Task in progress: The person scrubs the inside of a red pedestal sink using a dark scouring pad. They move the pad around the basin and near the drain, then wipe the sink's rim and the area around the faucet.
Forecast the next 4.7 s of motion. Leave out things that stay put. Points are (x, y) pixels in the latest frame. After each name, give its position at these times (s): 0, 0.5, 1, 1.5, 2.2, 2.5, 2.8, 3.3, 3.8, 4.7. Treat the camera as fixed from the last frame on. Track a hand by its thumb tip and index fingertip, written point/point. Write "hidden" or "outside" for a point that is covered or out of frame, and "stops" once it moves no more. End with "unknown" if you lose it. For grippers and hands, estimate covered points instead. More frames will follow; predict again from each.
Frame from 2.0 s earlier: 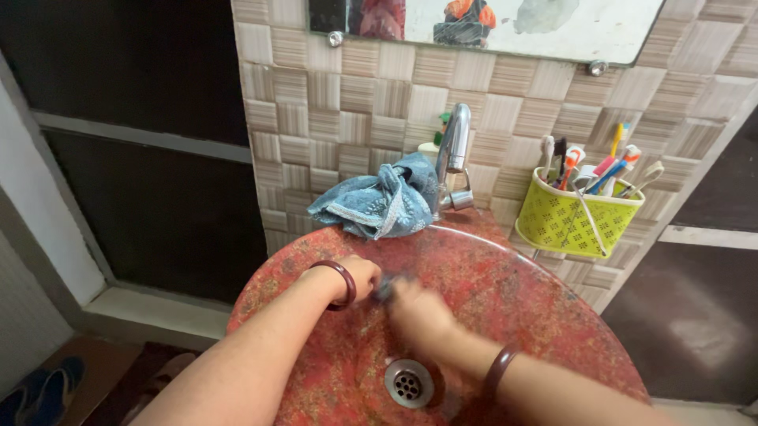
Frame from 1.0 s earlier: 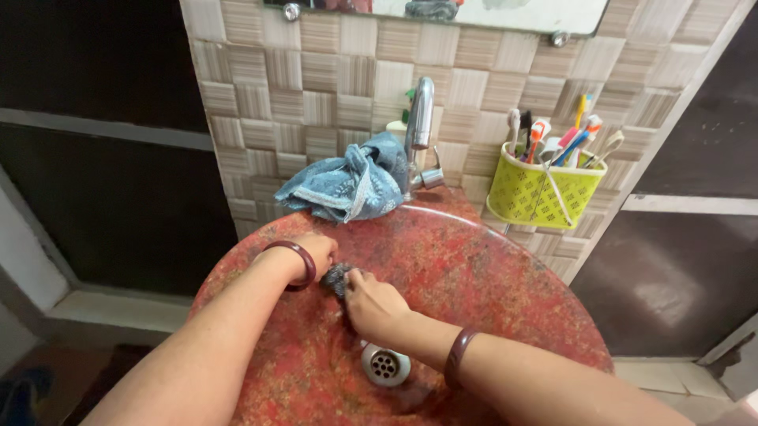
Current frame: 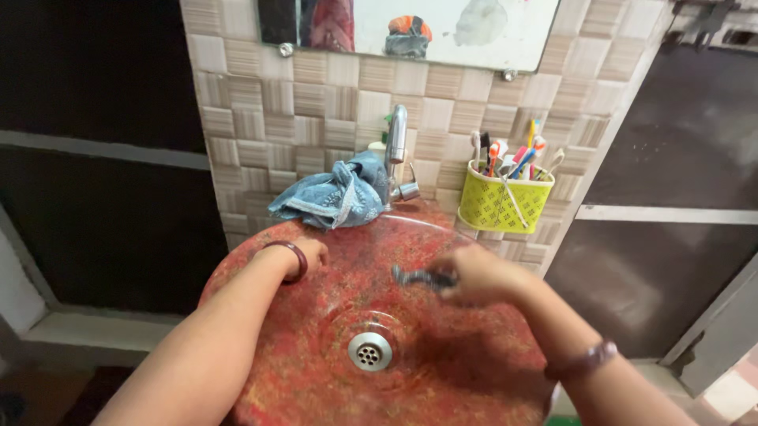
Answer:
dark grey scouring pad: (422, 278) (321, 402) (337, 419) outside outside outside (505, 421) (513, 393) (485, 408) (448, 410)
left hand: (311, 270)/(325, 263) (291, 361)/(306, 336) (247, 399)/(263, 406) (251, 388)/(260, 387) (244, 391)/(262, 394) (248, 384)/(266, 388) (258, 386)/(266, 362) outside outside (205, 368)/(235, 369)
right hand: (445, 296)/(431, 275) outside/(335, 402) outside/(361, 406) outside outside outside outside/(515, 412) (553, 413)/(528, 382) (531, 417)/(505, 388) (456, 400)/(454, 393)

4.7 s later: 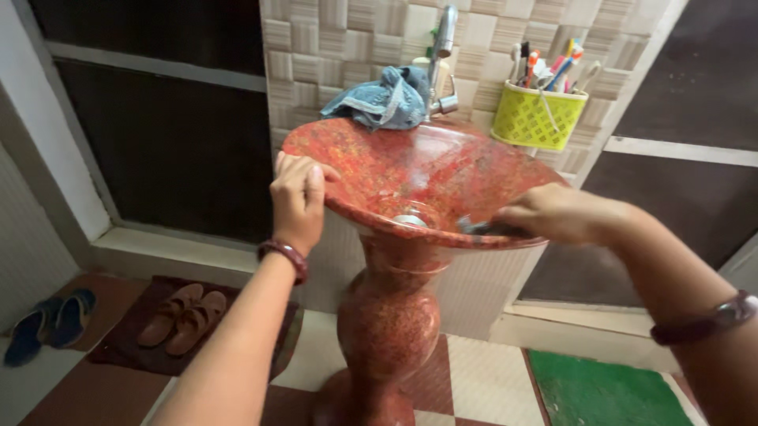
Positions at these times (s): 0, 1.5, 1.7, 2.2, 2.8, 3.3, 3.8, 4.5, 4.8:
dark grey scouring pad: (486, 228) (337, 176) (349, 157) (343, 146) (327, 139) (352, 144) (371, 148) (349, 173) (347, 189)
left hand: (317, 166)/(330, 182) (338, 136)/(308, 120) (336, 135)/(305, 121) (339, 139)/(307, 123) (340, 144)/(310, 128) (344, 145)/(309, 126) (345, 146)/(310, 127) (339, 140)/(302, 122) (334, 131)/(303, 123)
right hand: (494, 213)/(490, 222) (330, 169)/(321, 143) (347, 170)/(341, 151) (342, 184)/(338, 155) (334, 182)/(326, 151) (353, 187)/(352, 151) (365, 193)/(366, 158) (335, 198)/(332, 170) (343, 193)/(337, 185)

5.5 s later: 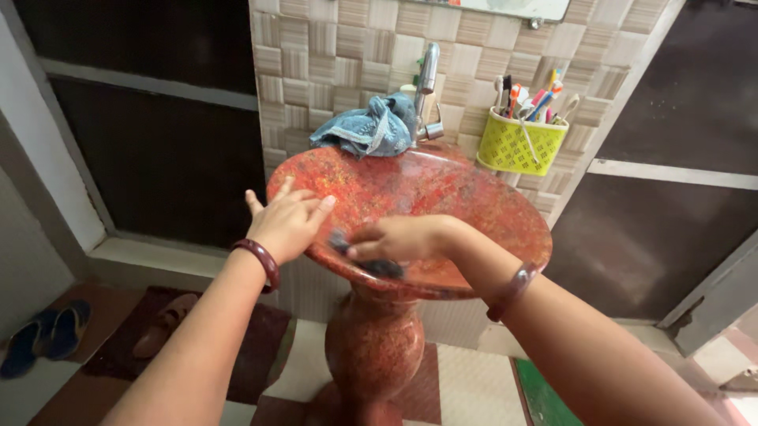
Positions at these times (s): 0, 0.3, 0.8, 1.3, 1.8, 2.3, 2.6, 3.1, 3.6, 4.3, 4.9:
dark grey scouring pad: (361, 257) (408, 266) (436, 264) (459, 258) (493, 244) (499, 246) (463, 256) (476, 251) (490, 242) (478, 258) (521, 229)
left hand: (328, 202)/(321, 205) (321, 228)/(323, 226) (320, 240)/(313, 240) (323, 242)/(309, 236) (318, 239)/(306, 232) (393, 282)/(377, 266) (390, 280)/(377, 266) (390, 277)/(378, 268) (384, 269)/(376, 267) (469, 258)/(436, 234) (500, 254)/(457, 210)
right hand: (352, 256)/(350, 243) (402, 266)/(400, 264) (439, 253)/(455, 262) (474, 270)/(467, 256) (509, 272)/(495, 248) (502, 272)/(505, 249) (492, 279)/(491, 251) (494, 272)/(485, 247) (506, 264)/(500, 242) (503, 279)/(489, 257) (532, 247)/(531, 230)

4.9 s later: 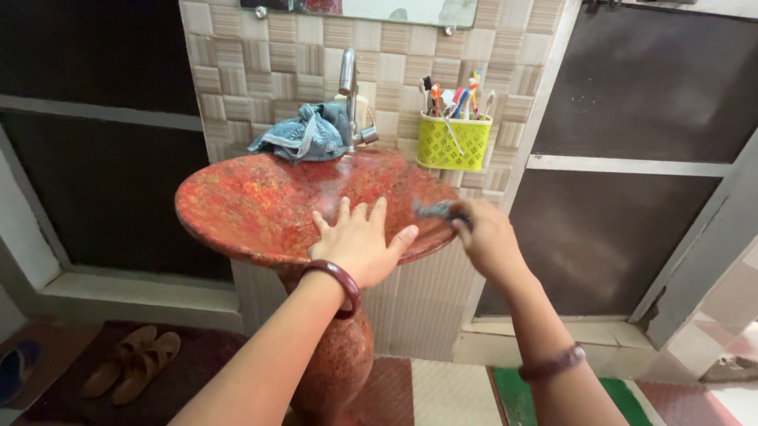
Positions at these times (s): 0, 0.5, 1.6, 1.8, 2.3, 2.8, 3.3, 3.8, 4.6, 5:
dark grey scouring pad: (438, 211) (430, 228) (373, 251) (337, 254) (279, 240) (255, 242) (270, 225) (267, 232) (282, 228) (270, 229)
left hand: (412, 231)/(377, 196) (417, 234)/(380, 195) (234, 206)/(242, 203) (238, 207)/(247, 204) (236, 206)/(249, 200) (252, 181)/(245, 169) (247, 179)/(237, 166) (254, 181)/(244, 169) (253, 162)/(252, 160) (251, 163)/(251, 162)
right hand: (449, 226)/(448, 210) (439, 231)/(429, 220) (385, 242)/(386, 239) (353, 248)/(350, 244) (307, 251)/(285, 239) (264, 248)/(250, 231) (265, 231)/(259, 219) (266, 239)/(264, 223) (288, 241)/(293, 233) (275, 244)/(281, 237)

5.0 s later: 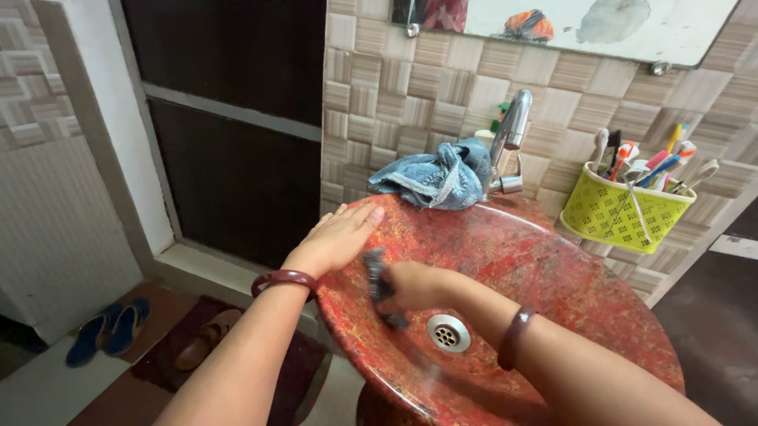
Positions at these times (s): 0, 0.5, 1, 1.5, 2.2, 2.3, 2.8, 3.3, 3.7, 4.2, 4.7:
dark grey scouring pad: (381, 288) (364, 300) (378, 285) (365, 291) (380, 340) (407, 362) (418, 253) (386, 275) (413, 241) (429, 225) (397, 225)
right hand: (386, 311)/(391, 297) (371, 313)/(370, 286) (385, 289)/(370, 269) (371, 305)/(369, 273) (393, 358)/(389, 331) (425, 381)/(425, 360) (444, 263)/(436, 243) (385, 292)/(380, 255) (418, 282)/(405, 240) (442, 270)/(431, 233) (404, 278)/(392, 227)

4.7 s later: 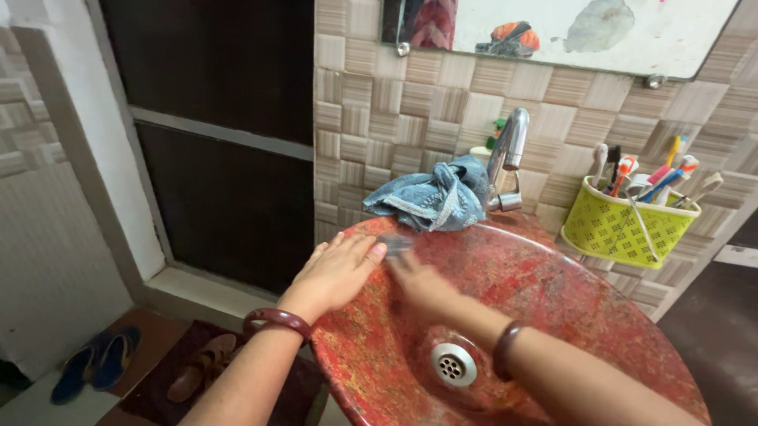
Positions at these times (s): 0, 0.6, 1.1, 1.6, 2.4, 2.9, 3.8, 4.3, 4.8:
dark grey scouring pad: (394, 248) (372, 300) (380, 313) (408, 383) outside outside outside outside outside
left hand: (380, 249)/(370, 234) (378, 251)/(372, 237) (375, 247)/(371, 238) (372, 240)/(371, 236) (401, 356)/(391, 337) (394, 385)/(369, 388) (369, 393)/(373, 382) (368, 384)/(373, 381) (449, 396)/(429, 363)
right hand: (404, 304)/(390, 251) (383, 327)/(360, 269) (394, 354)/(356, 293) (429, 415)/(399, 379) outside/(431, 410) outside outside outside outside

